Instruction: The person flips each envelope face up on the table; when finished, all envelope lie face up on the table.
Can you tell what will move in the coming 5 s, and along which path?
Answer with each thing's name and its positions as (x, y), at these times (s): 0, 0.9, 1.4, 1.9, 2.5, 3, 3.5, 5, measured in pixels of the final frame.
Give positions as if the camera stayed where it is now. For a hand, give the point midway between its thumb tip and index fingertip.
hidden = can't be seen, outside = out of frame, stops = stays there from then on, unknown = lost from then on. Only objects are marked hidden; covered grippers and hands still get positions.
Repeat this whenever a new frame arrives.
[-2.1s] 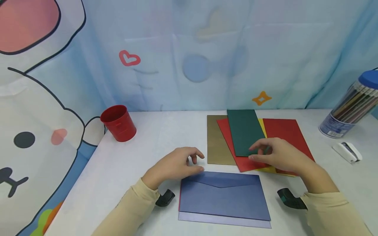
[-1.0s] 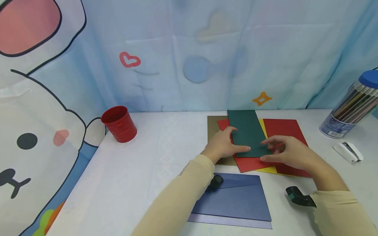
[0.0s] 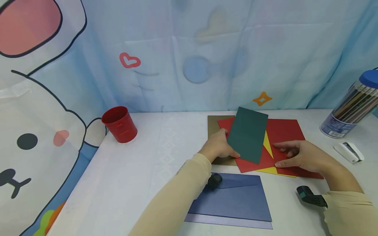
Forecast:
dark green envelope: (247, 135) (231, 150) (233, 166) (233, 168) (233, 168) (234, 168) (235, 156) (224, 145)
left hand: (243, 141) (226, 153) (224, 169) (226, 175) (228, 175) (229, 174) (223, 162) (209, 142)
right hand: (282, 152) (281, 152) (267, 148) (264, 151) (264, 152) (265, 151) (264, 149) (258, 138)

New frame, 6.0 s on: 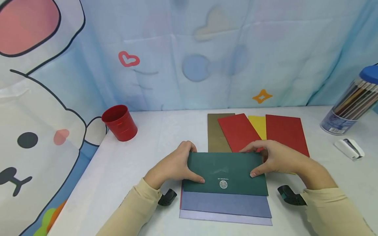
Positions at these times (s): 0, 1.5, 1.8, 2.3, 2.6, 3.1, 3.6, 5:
dark green envelope: (225, 173) (227, 192) stops
gold envelope: (219, 138) (219, 138) (219, 138) (219, 138) (220, 139) (218, 140) (215, 141) (194, 129)
left hand: (210, 165) (217, 170) (218, 160) (223, 146) (225, 144) (220, 145) (214, 150) (196, 134)
right hand: (253, 161) (255, 167) (253, 158) stops

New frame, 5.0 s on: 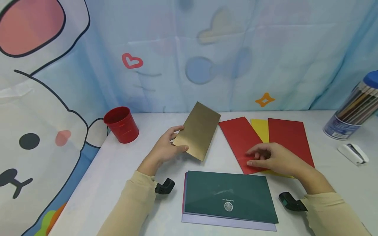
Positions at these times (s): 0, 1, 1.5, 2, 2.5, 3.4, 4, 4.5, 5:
gold envelope: (197, 131) (231, 155) (232, 162) (233, 163) (233, 163) (234, 149) (230, 138) (229, 141) (228, 151)
left hand: (198, 137) (225, 161) (226, 169) (230, 175) (227, 173) (224, 154) (207, 127) (208, 133) (209, 133)
right hand: (256, 159) (264, 142) (263, 148) (263, 150) (263, 150) (263, 148) (265, 133) (264, 133) (263, 138)

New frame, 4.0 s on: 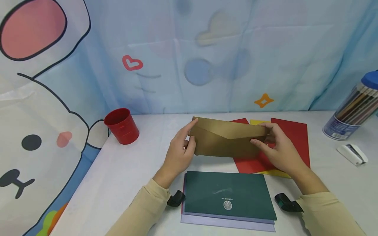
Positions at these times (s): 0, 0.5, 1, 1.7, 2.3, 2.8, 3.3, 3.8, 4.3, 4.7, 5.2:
gold envelope: (229, 139) (228, 142) (227, 152) (228, 182) (231, 193) (231, 195) (231, 201) (231, 204) stops
left hand: (205, 128) (207, 134) (208, 134) (212, 162) (212, 174) (212, 175) (212, 179) (213, 180) (217, 172) (219, 161) (221, 171)
right hand: (263, 134) (262, 133) (261, 138) (262, 165) (262, 176) (261, 179) (260, 181) (261, 184) (261, 163) (266, 152) (266, 155)

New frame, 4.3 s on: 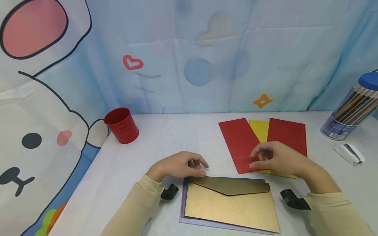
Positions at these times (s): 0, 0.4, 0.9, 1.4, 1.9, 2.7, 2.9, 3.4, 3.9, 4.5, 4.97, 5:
bright red envelope: (243, 144) (243, 144) (243, 144) (243, 144) (233, 145) (224, 146) stops
left hand: (216, 171) (218, 160) (220, 170) (218, 183) (218, 183) (217, 183) (217, 183) (216, 174) (214, 156) stops
right hand: (260, 162) (265, 152) (265, 154) (262, 155) (252, 159) (244, 165) (244, 164) (244, 164) (243, 164) (243, 162) (247, 157) (247, 156)

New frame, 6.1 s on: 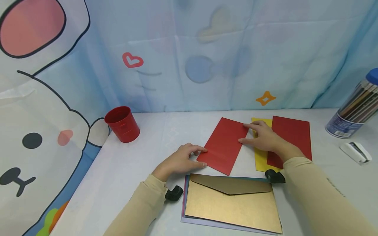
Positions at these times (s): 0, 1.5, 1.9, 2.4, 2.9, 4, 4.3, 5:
bright red envelope: (224, 145) (224, 145) (224, 144) (224, 138) (223, 125) (220, 140) (222, 144) (225, 159)
left hand: (216, 157) (219, 156) (218, 154) (216, 146) (206, 133) (201, 128) (202, 129) (204, 140)
right hand: (250, 132) (250, 133) (250, 133) (251, 131) (249, 126) (253, 128) (257, 134) (260, 145)

